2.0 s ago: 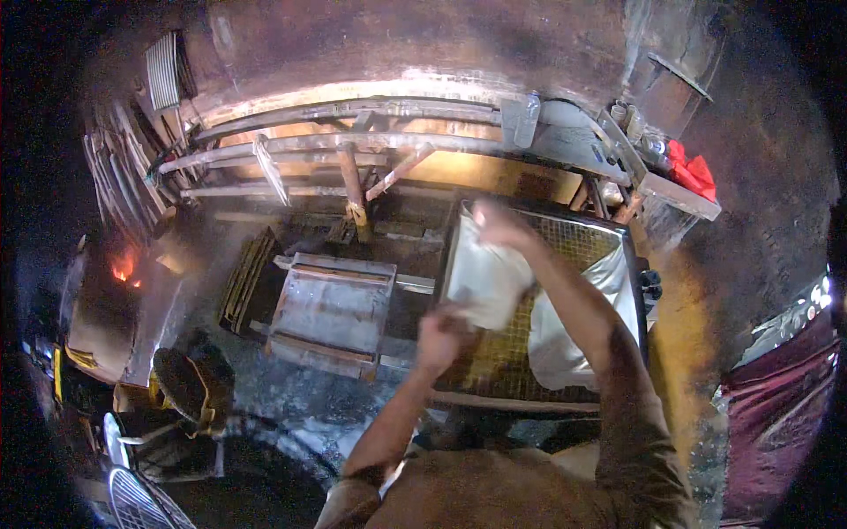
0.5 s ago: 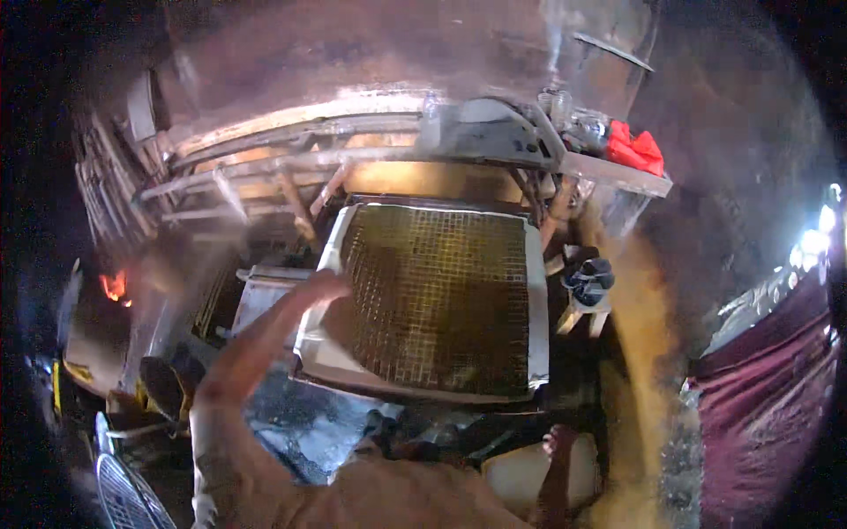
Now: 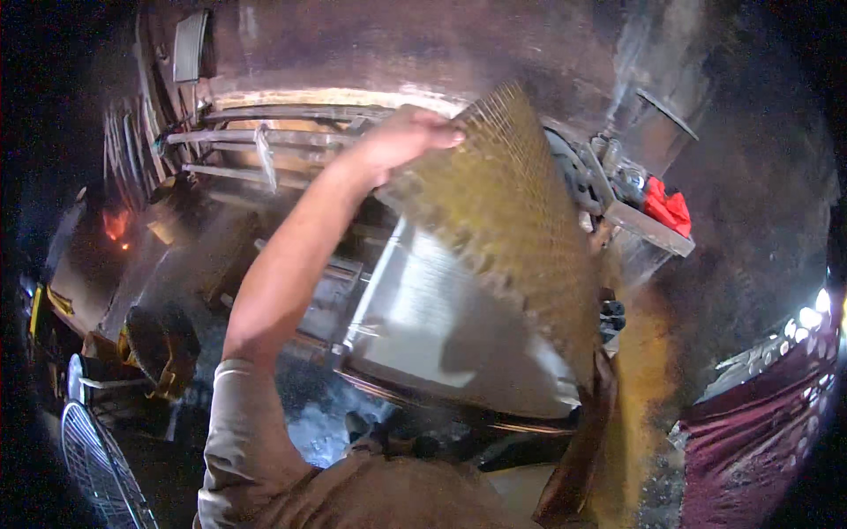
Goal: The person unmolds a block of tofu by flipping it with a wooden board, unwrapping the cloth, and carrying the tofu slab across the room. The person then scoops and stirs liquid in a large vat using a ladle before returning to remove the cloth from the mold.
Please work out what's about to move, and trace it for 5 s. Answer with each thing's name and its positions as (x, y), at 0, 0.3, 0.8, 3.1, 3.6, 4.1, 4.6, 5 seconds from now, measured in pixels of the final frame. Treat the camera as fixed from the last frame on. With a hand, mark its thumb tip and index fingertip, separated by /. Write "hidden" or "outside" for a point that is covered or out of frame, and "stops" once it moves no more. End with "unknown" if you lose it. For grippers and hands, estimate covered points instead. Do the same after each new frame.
woven bamboo mat: (510, 225) (359, 220) (286, 295) (307, 293) stops
white cloth: (443, 324) (443, 324) (443, 324) (500, 293) (503, 296) (493, 347) (442, 431) (483, 325)
left hand: (460, 137)/(454, 140) (237, 182)/(241, 173) (272, 298)/(266, 284) (407, 198)/(403, 197) (406, 249)/(412, 233) (378, 278)/(384, 269) (273, 413)/(274, 403) (347, 303)/(349, 295)
right hand: (591, 355)/(601, 340) (469, 280)/(493, 251) (297, 382)/(295, 370) (606, 254)/(609, 246) (585, 304)/(585, 293) (624, 371)/(624, 366) (601, 510)/(608, 505) (594, 373)/(590, 370)

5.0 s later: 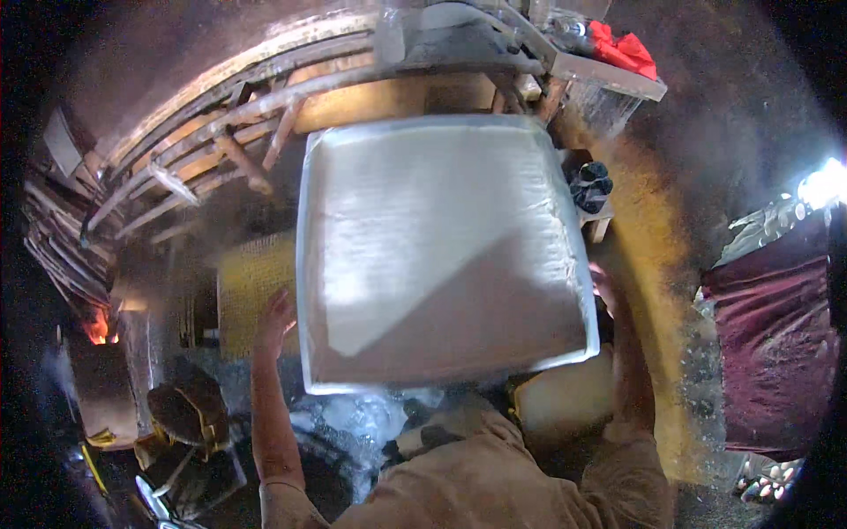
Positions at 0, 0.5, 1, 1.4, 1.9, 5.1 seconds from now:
white cloth: (443, 258) (450, 249) (444, 243) (426, 249) (441, 241) (279, 176)
left hand: (286, 304)/(287, 290) (312, 264)/(314, 266) (258, 257)/(276, 245) (315, 268)/(310, 262) (311, 221)/(319, 233) (174, 390)/(181, 381)
right hand: (592, 272)/(586, 266) (612, 240)/(602, 234) (593, 291)/(596, 276) (585, 297)/(599, 276) (597, 312)/(619, 302) (139, 284)/(153, 285)

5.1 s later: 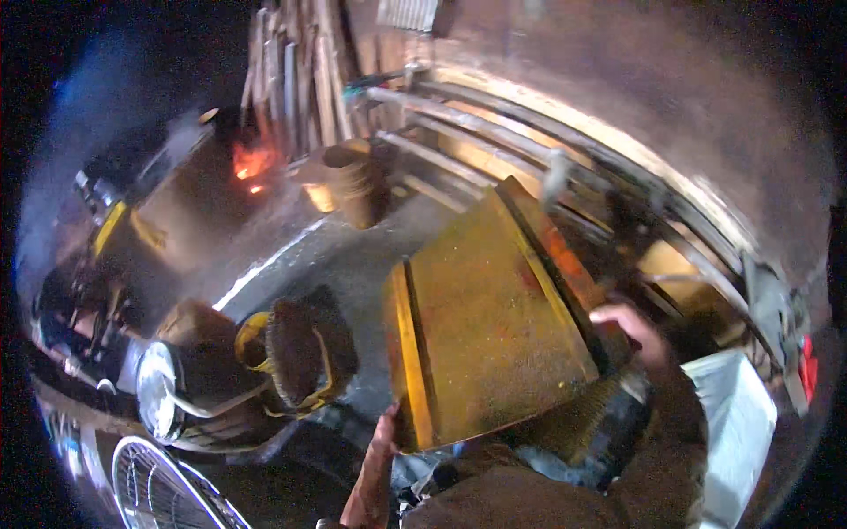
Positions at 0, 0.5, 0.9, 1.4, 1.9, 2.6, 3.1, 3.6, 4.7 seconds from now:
white cloth: (728, 443) (728, 443) (728, 443) (728, 443) (728, 443) (728, 443) (665, 446) (667, 425) (689, 438)
wooden board with battens: (492, 324) (657, 440) (722, 485) (742, 460) (758, 467) (736, 446) (736, 455) (736, 455) (702, 456)
dark wooden tofu mold with grid: hidden hidden hidden hidden hidden hidden (660, 430) hidden (711, 408)
left hand: (397, 399)/(412, 394) (528, 429)/(519, 427) (660, 480)/(653, 474) (696, 466)/(688, 463) (726, 438)/(730, 417) (728, 447)/(730, 421) (642, 481)/(640, 470) (636, 502)/(635, 495) (683, 434)/(659, 435)
right hand: (593, 312)/(579, 318) (658, 515)/(658, 515) outside (726, 511)/(727, 508) (749, 475)/(758, 464) (748, 450)/(761, 437) (689, 376)/(688, 373) (711, 316)/(711, 314) (715, 517)/(720, 506)

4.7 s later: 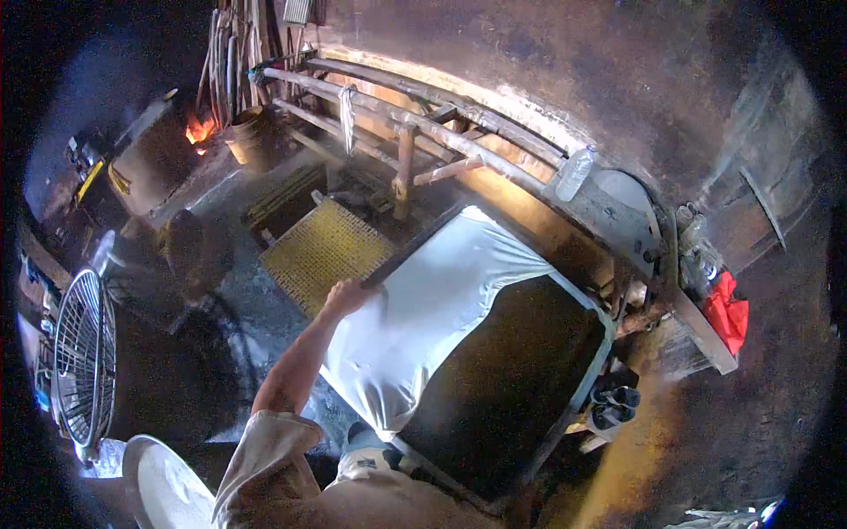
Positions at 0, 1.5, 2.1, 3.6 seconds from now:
white cloth: (417, 311) (457, 338) (397, 368) (304, 304)
wooden board with battens: (503, 377) (573, 402) hidden hidden
dark wooden tofu mold with grid: (404, 254) (426, 309) (429, 272) (412, 348)
left hand: (379, 286)/(359, 285) (619, 442)/(614, 390) (331, 321)/(372, 308) (239, 345)/(243, 332)
right hand: (510, 473)/(527, 460) (623, 454)/(624, 442) (304, 313)/(336, 306) (390, 484)/(393, 479)

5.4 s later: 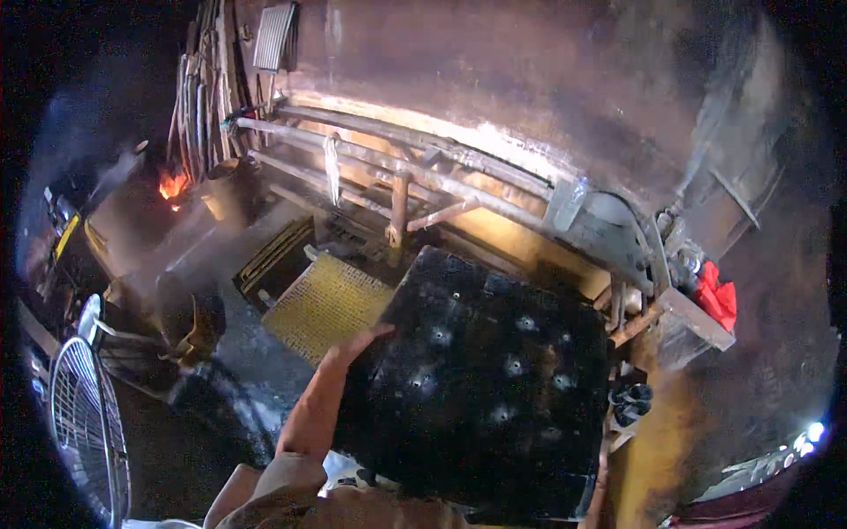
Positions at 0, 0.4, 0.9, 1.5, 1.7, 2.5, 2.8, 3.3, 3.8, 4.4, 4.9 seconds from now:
white cloth: hidden hidden (434, 335) (434, 335) (434, 335) (434, 335) (434, 335) (455, 358) (425, 365) (420, 367) (479, 354)
dark wooden tofu mold with grid: (479, 384) (461, 332) (327, 288) (276, 263) (306, 307) (334, 324) (334, 318) (323, 314) stops
left hand: (387, 321)/(385, 315) (367, 289)/(382, 299) (329, 326)/(341, 315) (265, 331)/(249, 332) (256, 336)/(255, 334) (312, 404)/(313, 398) (317, 402)/(317, 395) (361, 409)/(368, 406) (354, 442)/(362, 431) (344, 456)/(343, 445) (389, 494)/(393, 463)
right hand: (601, 424)/(605, 419) (684, 355)/(688, 339) (369, 214)/(363, 229) (299, 259)/(313, 256) (286, 291)/(292, 282) (394, 409)/(404, 396) (415, 380)/(424, 371) (403, 327)/(410, 324) (449, 230)/(454, 227) (467, 211)/(470, 204) (534, 210)/(536, 208)

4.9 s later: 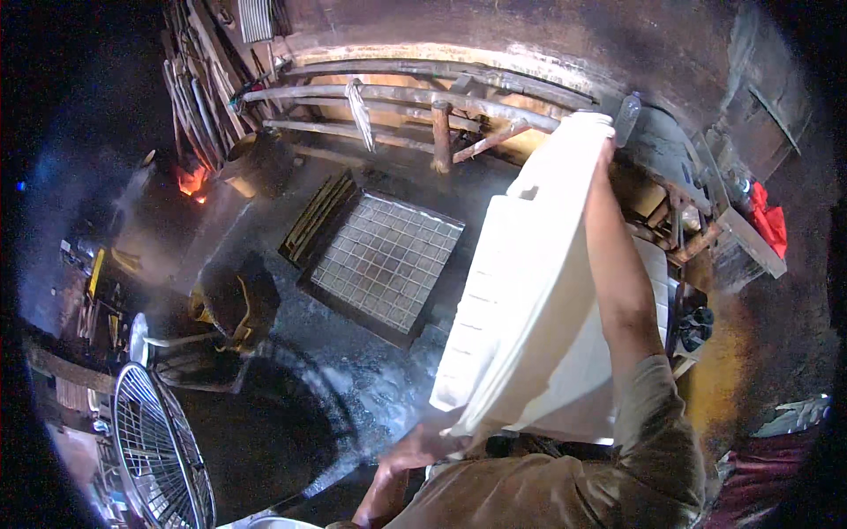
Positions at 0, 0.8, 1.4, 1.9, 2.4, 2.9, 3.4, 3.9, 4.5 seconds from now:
white cloth: (549, 278) (754, 374) (734, 336) (665, 324) (652, 328) stops
white tofu slab: (543, 324) (543, 324) (543, 324) (543, 324) (559, 324) (543, 326) (550, 321) (516, 283) (293, 258)

